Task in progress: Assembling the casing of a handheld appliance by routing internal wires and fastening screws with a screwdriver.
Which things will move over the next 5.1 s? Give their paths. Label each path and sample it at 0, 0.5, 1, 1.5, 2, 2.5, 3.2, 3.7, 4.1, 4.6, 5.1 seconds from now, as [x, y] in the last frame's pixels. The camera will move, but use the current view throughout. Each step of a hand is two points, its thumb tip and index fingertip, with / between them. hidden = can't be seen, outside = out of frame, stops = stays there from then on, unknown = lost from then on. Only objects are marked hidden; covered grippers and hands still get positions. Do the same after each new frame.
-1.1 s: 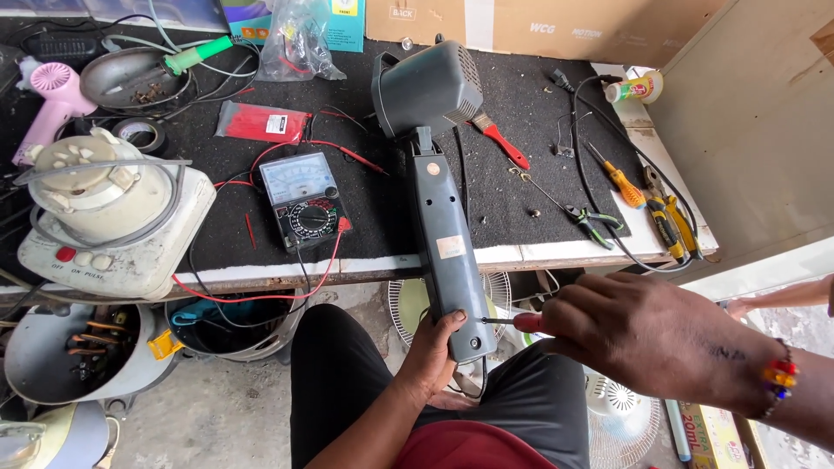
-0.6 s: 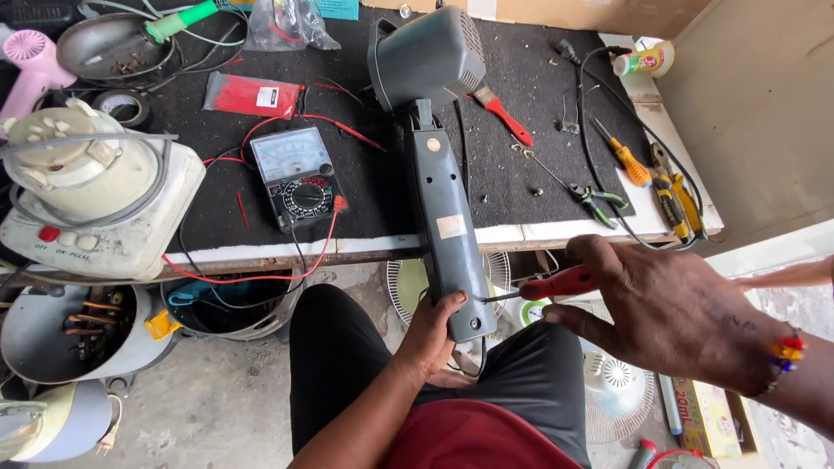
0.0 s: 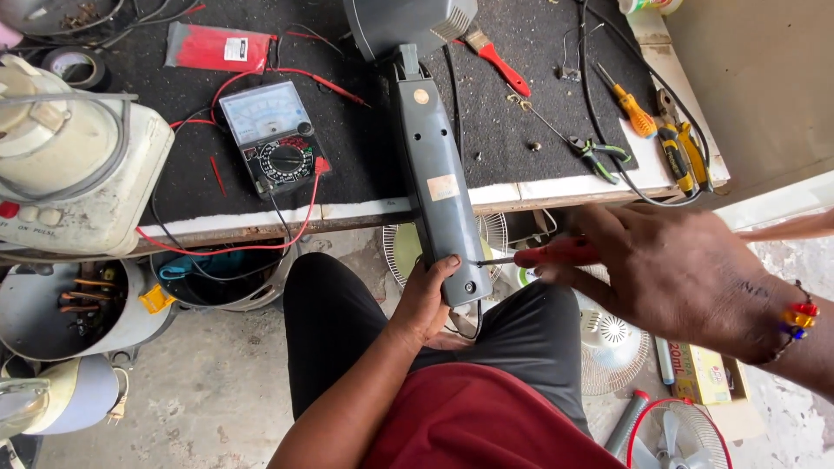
gray fan body with motor: [431, 150] [432, 151] [432, 151] [432, 151] [431, 151] [432, 151] [435, 154] [433, 152] [433, 152] [443, 156] [546, 145]
red-handled screwdriver: [538, 257] [540, 260] [536, 267] [539, 259] [538, 260] [538, 257] [630, 190] [550, 100] [558, 114] stops
left hand: [455, 258]/[458, 241] [455, 260]/[459, 246] [454, 260]/[457, 243] [454, 260]/[459, 243] [454, 260]/[460, 242] [455, 260]/[460, 242] [456, 262]/[458, 241] [468, 248]/[455, 245] [461, 261]/[466, 248] [484, 272]/[460, 232] [510, 181]/[471, 124]
right hand: [544, 269]/[594, 243] [549, 278]/[611, 252] [557, 285]/[530, 256] [551, 276]/[586, 258] [553, 299]/[554, 240] [552, 285]/[544, 230] [627, 207]/[621, 168] [558, 133]/[565, 104] [412, 142]/[451, 104] [421, 144]/[439, 101] [553, 197]/[518, 139]

